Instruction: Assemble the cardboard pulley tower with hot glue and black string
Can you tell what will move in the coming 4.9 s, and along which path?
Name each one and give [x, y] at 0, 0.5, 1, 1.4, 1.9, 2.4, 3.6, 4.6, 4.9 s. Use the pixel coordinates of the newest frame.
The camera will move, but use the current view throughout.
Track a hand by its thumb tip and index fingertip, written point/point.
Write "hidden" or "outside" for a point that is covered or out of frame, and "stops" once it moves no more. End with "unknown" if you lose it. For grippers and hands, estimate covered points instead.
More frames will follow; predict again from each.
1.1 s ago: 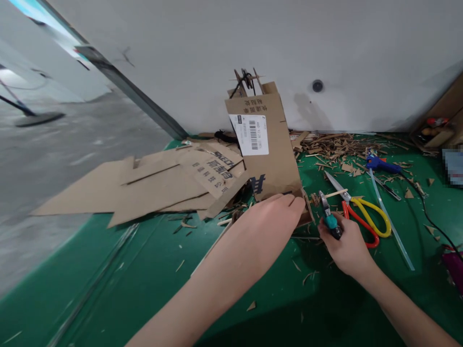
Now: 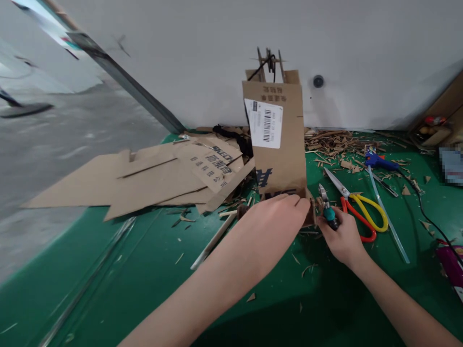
cardboard pulley tower with white label: [278, 143] [267, 143] [267, 143] [268, 142] [283, 129] [291, 143] [286, 141] [288, 143] [277, 141]
teal-handled cutting pliers: [328, 210] [332, 211] [334, 211] [332, 212] [362, 203] [386, 193] [335, 209] [335, 212] [348, 208]
left hand: [282, 216]/[297, 218] [280, 211]/[293, 214] [276, 211]/[293, 212] [277, 211]/[293, 212] [294, 200]/[302, 201] [303, 210]/[309, 210] [293, 200]/[298, 205] [294, 203]/[294, 212] [295, 191]/[290, 204]
right hand: [318, 216]/[323, 225] [318, 216]/[322, 223] [320, 217]/[323, 222] [319, 218]/[322, 223] [342, 209]/[341, 201] [371, 192]/[371, 189] [320, 218]/[320, 211] [321, 216]/[325, 221] [330, 210]/[334, 214]

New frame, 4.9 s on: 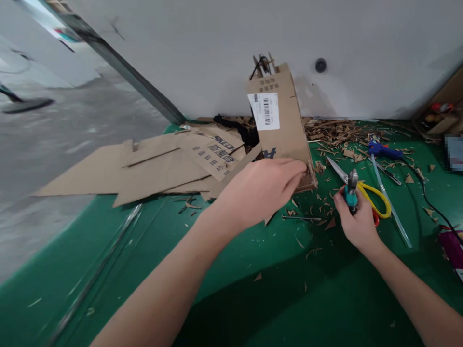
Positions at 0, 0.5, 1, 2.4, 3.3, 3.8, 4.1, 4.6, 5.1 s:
cardboard pulley tower with white label: [279, 123] [255, 114] [259, 116] [251, 124] [255, 127] [258, 123] [256, 126] [292, 153] [289, 147]
teal-handled cutting pliers: [351, 193] [347, 177] [338, 156] [345, 160] stops
left hand: [297, 174]/[293, 188] [284, 155]/[287, 166] [290, 161]/[292, 171] [293, 164]/[296, 174] [285, 155]/[288, 165] [297, 166]/[299, 178] [287, 158]/[291, 167] [272, 130]/[269, 145] [268, 124]/[263, 138]
right hand: [333, 195]/[336, 200] [340, 182]/[353, 179] [331, 156]/[339, 140] [288, 199]/[292, 199] [281, 207]/[288, 196] [283, 218]/[284, 227] outside [333, 176]/[338, 181] [337, 166]/[340, 157]

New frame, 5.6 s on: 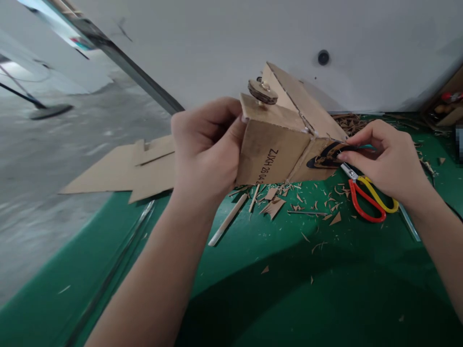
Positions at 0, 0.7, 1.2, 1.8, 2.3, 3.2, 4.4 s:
cardboard pulley tower with white label: [289, 128] [291, 121] [288, 114] [288, 112] [286, 107] [288, 109] [305, 130]
left hand: [262, 117]/[261, 133] [257, 122]/[263, 140] [260, 124]/[267, 142] [262, 123]/[262, 144] [265, 126]/[267, 143] [257, 122]/[262, 139] [257, 125]/[252, 121]
right hand: [340, 155]/[348, 150] [338, 156]/[345, 150] [339, 152]/[344, 148] [341, 151]/[344, 151] [339, 150]/[341, 148] [337, 153]/[343, 145] [349, 133]/[343, 120]

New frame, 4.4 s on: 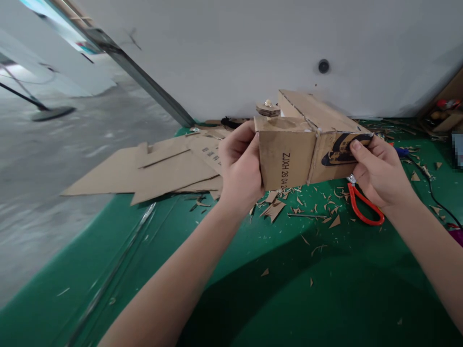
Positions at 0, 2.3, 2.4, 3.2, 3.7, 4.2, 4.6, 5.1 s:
cardboard pulley tower with white label: [307, 137] [314, 130] [314, 127] [260, 110] [301, 116] [298, 124] [299, 124] [302, 130]
left hand: [262, 132]/[258, 128] [308, 180]/[317, 195] [307, 179]/[316, 196] [303, 164]/[301, 169] [314, 190]/[318, 188] [311, 189]/[313, 187] [304, 188]/[305, 187] [300, 186]/[302, 193]
right hand: [349, 141]/[343, 128] [427, 136]/[392, 114] [427, 133]/[396, 115] [421, 120]/[370, 121] [440, 106]/[372, 109] unknown

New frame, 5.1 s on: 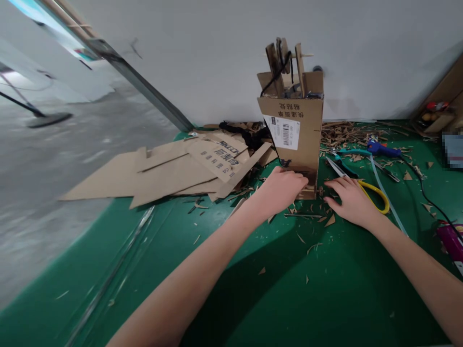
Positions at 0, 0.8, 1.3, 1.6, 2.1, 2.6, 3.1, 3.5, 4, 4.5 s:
blue hot glue gun: [378, 147] [378, 147] [378, 147] [378, 147] [375, 148] [383, 139] [360, 188] [353, 183] stops
right hand: [327, 197]/[323, 187] [334, 189]/[328, 180] [350, 183]/[349, 178] [352, 165]/[354, 157] [382, 155]/[380, 148] [371, 151]/[376, 139] [347, 196]/[350, 200] [343, 193]/[346, 195] [344, 194]/[347, 197] [344, 195]/[350, 200]

